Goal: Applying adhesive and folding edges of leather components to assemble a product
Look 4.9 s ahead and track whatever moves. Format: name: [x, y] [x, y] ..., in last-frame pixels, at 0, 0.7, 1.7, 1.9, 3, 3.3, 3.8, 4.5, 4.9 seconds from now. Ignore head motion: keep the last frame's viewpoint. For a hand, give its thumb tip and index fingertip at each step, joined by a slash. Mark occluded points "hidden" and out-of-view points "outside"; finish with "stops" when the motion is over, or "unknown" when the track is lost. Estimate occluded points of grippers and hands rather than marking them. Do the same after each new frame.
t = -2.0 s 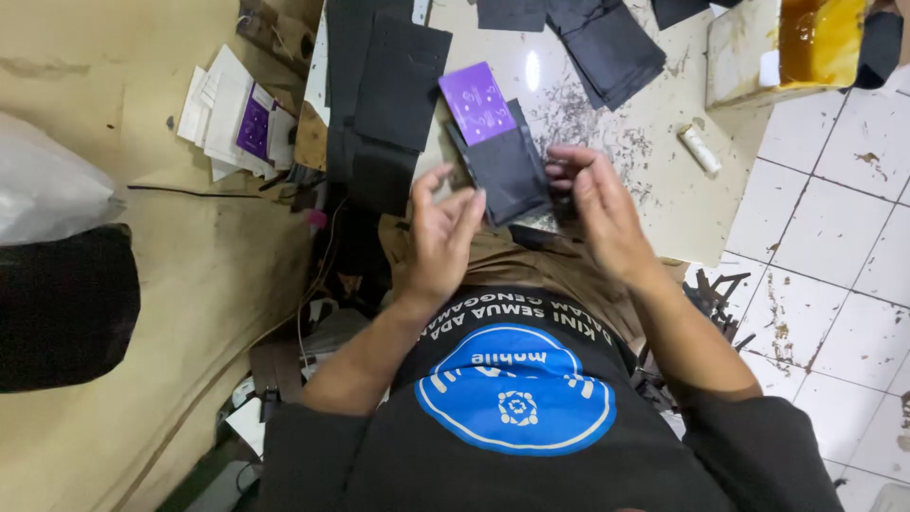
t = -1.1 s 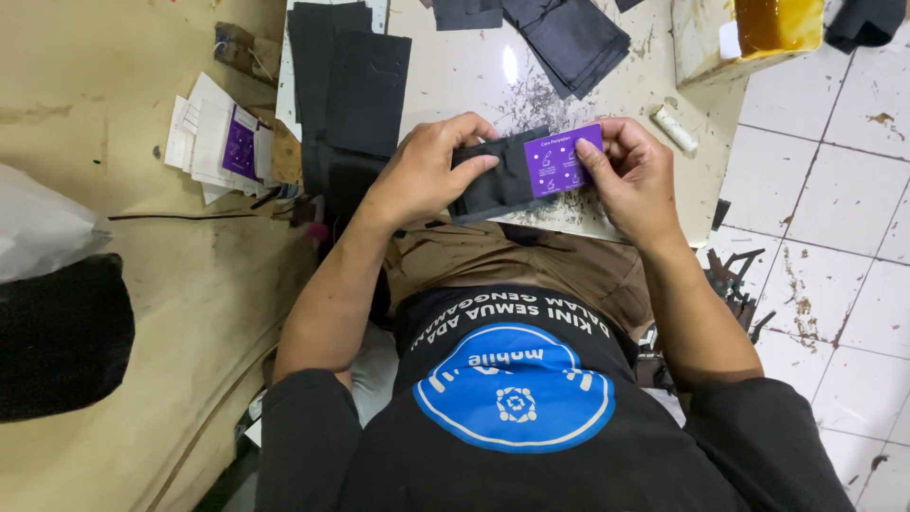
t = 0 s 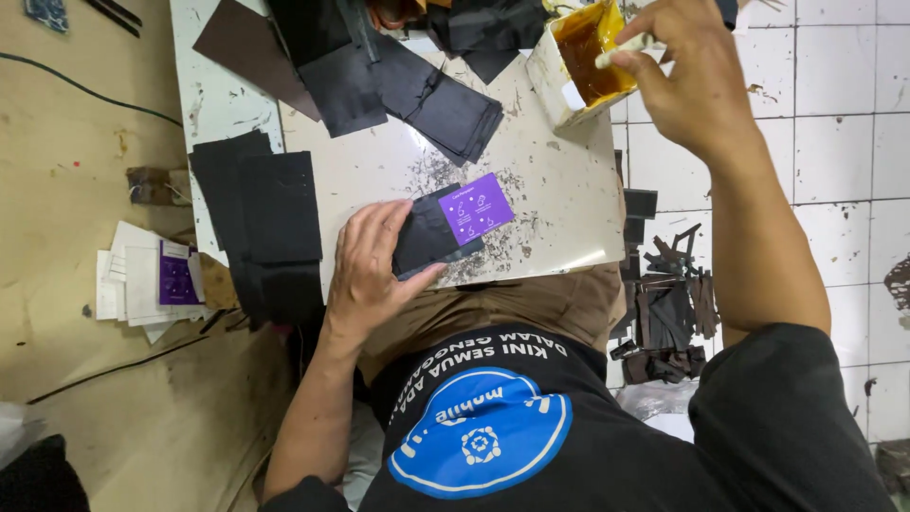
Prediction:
white glue applicator stick: [626, 51] [617, 52] [421, 186] [421, 178] [416, 204] [413, 199] [419, 208] [421, 219] [422, 221]
left hand: [445, 263]/[410, 202] [434, 255]/[403, 199] [419, 251]/[403, 219] [427, 253]/[414, 216] [404, 238]/[397, 210] stops
right hand: [612, 53]/[623, 43] [615, 47]/[614, 26] [427, 185]/[420, 168] [429, 174]/[425, 158] [417, 208]/[415, 193] [417, 194]/[414, 185] [430, 206]/[423, 199] [432, 215]/[426, 212] [431, 219]/[425, 211]

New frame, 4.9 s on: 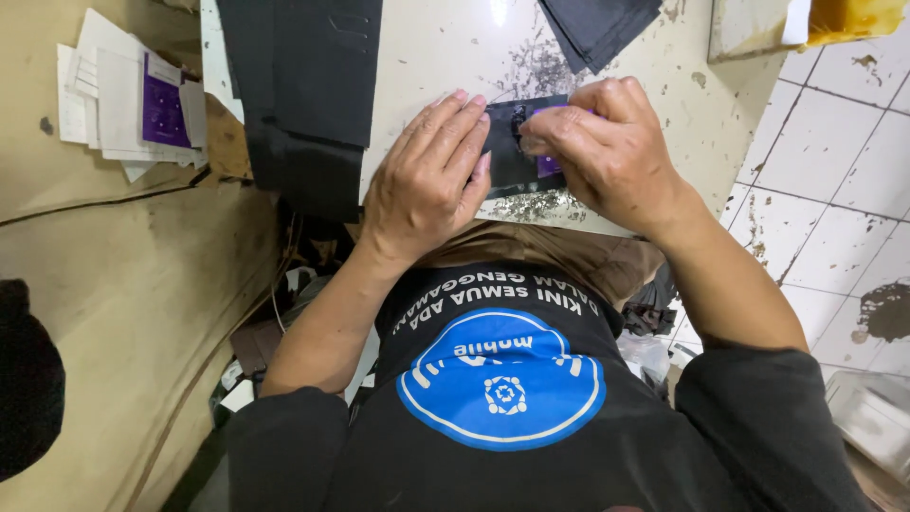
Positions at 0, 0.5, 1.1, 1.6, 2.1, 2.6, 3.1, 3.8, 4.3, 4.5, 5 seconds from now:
purple card: [550, 162] [550, 162] [550, 162] [550, 162] [550, 162] [550, 162] [589, 156] [520, 77] [495, 64] stops
white glue applicator stick: [535, 144] [543, 158] [544, 160] [527, 136] [530, 104] [540, 164] [552, 187] [721, 123] [709, 95] [700, 103] [702, 105]
black fabric lining piece: [601, 23] [601, 23] [601, 23] [601, 23] [601, 23] [601, 23] [601, 23] [601, 23] [601, 23] [601, 23] [645, 4]
left hand: [485, 153]/[490, 116] [486, 153]/[492, 116] [487, 153]/[492, 116] [486, 156]/[491, 117] [485, 155]/[490, 115] [493, 159]/[489, 123] [494, 159]/[480, 107] [509, 166]/[458, 146] [494, 190]/[476, 146] [499, 109]/[505, 65] [614, 31]/[639, 32]
right hand: [540, 142]/[529, 125] [548, 157]/[546, 151] [553, 166]/[545, 150] [536, 137]/[523, 126] [532, 102]/[528, 86] [542, 162]/[538, 147] [555, 192]/[546, 175] [724, 128]/[748, 128] [707, 105]/[730, 110] [693, 109]/[728, 112] [705, 112]/[728, 114]

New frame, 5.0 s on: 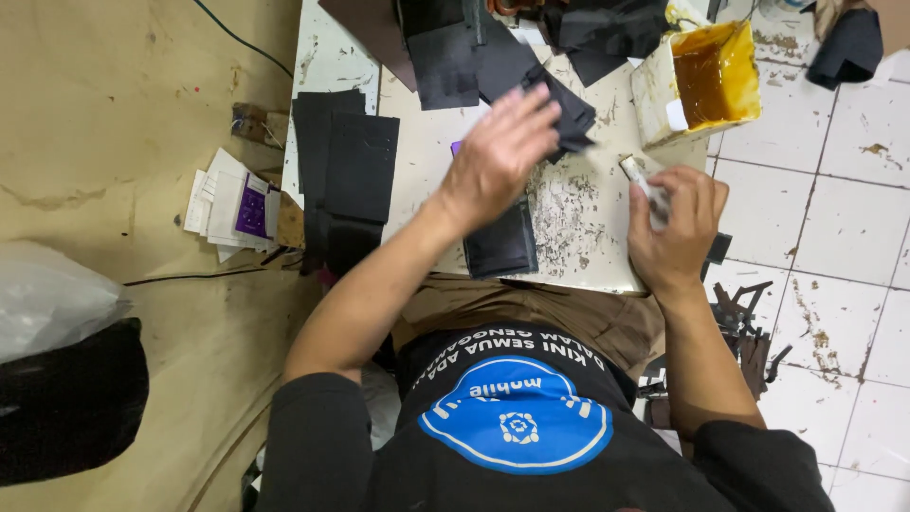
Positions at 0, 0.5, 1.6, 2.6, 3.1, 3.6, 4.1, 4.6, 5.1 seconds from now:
black fabric lining piece: [562, 117] [502, 294] [481, 216] [492, 221] [480, 222] stops
left hand: [546, 135]/[560, 133] [477, 288]/[492, 265] [468, 213]/[457, 228] [470, 221]/[461, 228] [469, 259]/[462, 264] [481, 256]/[475, 264] [465, 226]/[459, 239] stops
right hand: [634, 184]/[653, 184] [532, 280]/[551, 278] [505, 212]/[504, 200] [532, 207]/[531, 196] [541, 222]/[530, 223] [510, 226]/[532, 216] [517, 224]/[512, 214] [513, 217]/[501, 206] [516, 213]/[503, 202]

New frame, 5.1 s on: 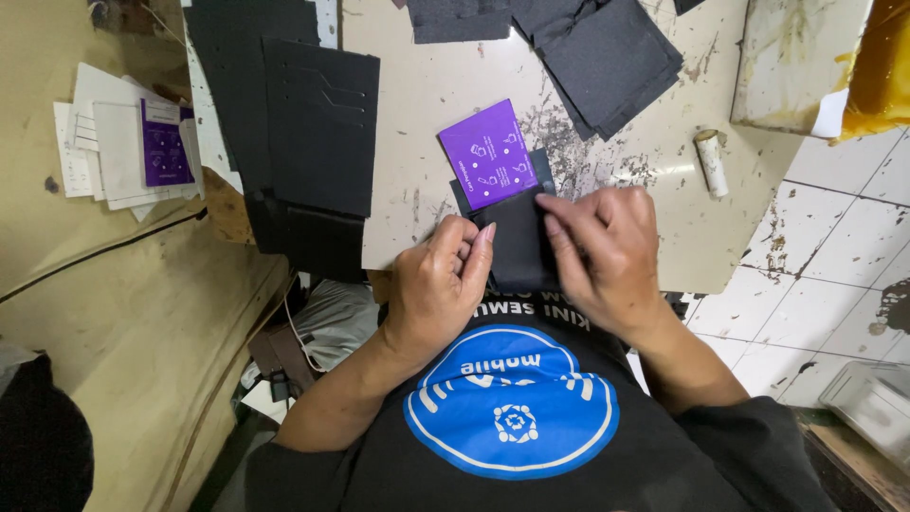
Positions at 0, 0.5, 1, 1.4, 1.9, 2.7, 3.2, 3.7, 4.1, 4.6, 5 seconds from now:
black fabric lining piece: [518, 242] [516, 242] [514, 242] [508, 242] [510, 243] [512, 263] stops
left hand: [490, 231]/[477, 250] [489, 231]/[475, 250] [492, 231]/[476, 251] [488, 230]/[474, 246] [500, 263]/[486, 224] [517, 254]/[499, 206] [565, 277]/[554, 242] [484, 275]/[468, 246] [412, 299]/[406, 299] [415, 304]/[409, 305] [460, 310]/[459, 306]
right hand: [557, 218]/[541, 201] [555, 243]/[542, 233] [545, 236]/[534, 226] [522, 242]/[514, 231] [523, 241]/[515, 230] [626, 209]/[625, 199] [550, 260]/[555, 237] [596, 238]/[572, 226] [400, 204]/[401, 95] [465, 328]/[433, 183] [747, 189]/[567, 37]

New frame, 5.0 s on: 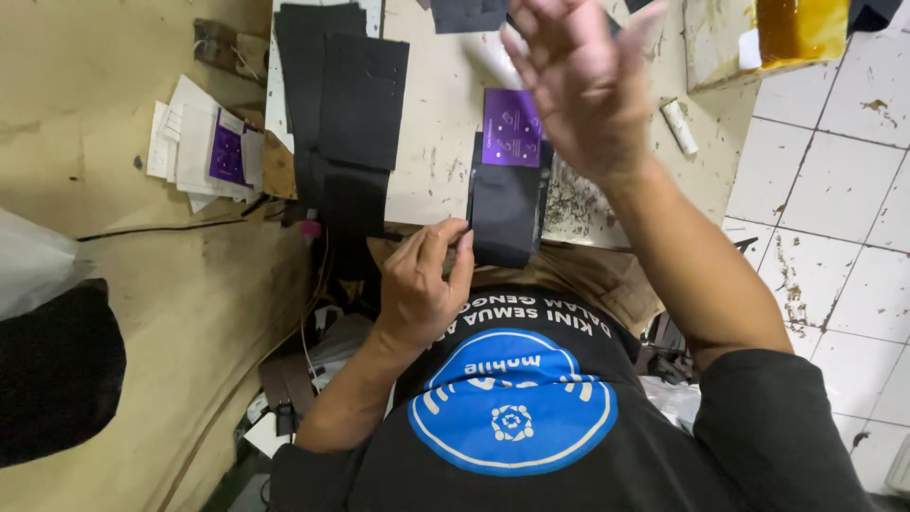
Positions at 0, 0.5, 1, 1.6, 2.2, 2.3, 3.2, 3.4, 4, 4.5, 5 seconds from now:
black leather card-slot panel: [509, 189] [509, 189] [509, 189] [518, 186] [515, 195] [513, 196] [487, 177] [488, 163] [500, 168] [500, 188] [488, 166]
purple card: [512, 128] [512, 128] [512, 128] [536, 125] [552, 143] [551, 137] [639, 58] [609, 74] [566, 94] stops
black fabric lining piece: [505, 215] [505, 215] [505, 215] [517, 219] [506, 220] [503, 221] [475, 205] [480, 189] [493, 195] [496, 209] [482, 189]
left hand: [466, 235]/[465, 225] [469, 227]/[466, 215] [497, 222]/[470, 177] [529, 196]/[522, 155] [505, 229]/[505, 186] [502, 225]/[502, 186] [482, 192]/[484, 168] [483, 169]/[478, 164] [501, 168]/[494, 171] [505, 180]/[508, 171] [484, 150]/[484, 150]
right hand: [654, 20]/outside [440, 177]/[419, 99] [611, 151]/[586, 129] [563, 188]/[578, 137] [574, 129]/[578, 121] [573, 125]/[578, 117] [708, 46]/[721, 51] [660, 82]/[693, 52] [550, 168]/[558, 135] [505, 163]/[505, 155] outside

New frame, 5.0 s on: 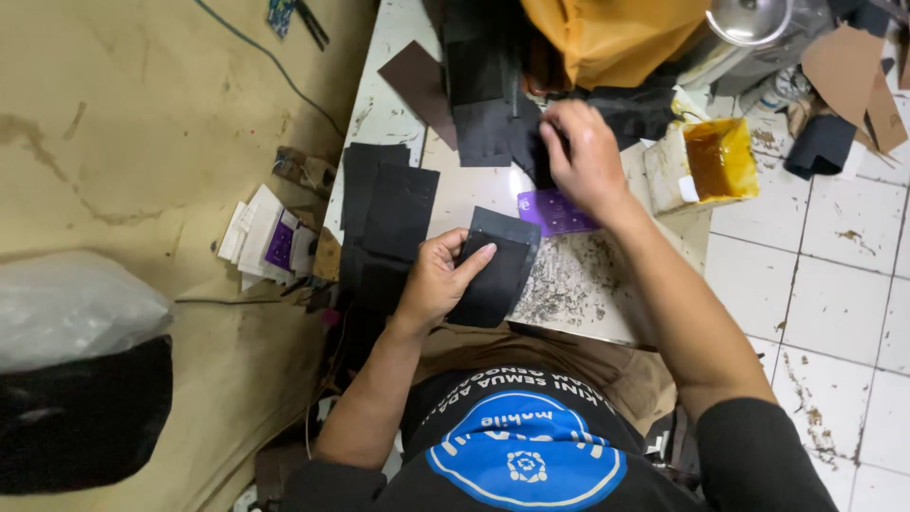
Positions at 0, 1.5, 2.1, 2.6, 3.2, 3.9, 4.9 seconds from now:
orange-handled scissors: hidden [588, 260] [558, 275] [555, 274] [607, 244] [570, 280] [565, 275]
left hand: [495, 248]/[495, 248] [481, 246]/[480, 249] [491, 262]/[492, 258] stops
right hand: [543, 126]/[543, 120] [580, 292]/[576, 238] [567, 307]/[555, 261] [564, 302]/[553, 260] [595, 279]/[608, 235] [578, 308]/[573, 266] [575, 301]/[568, 263]

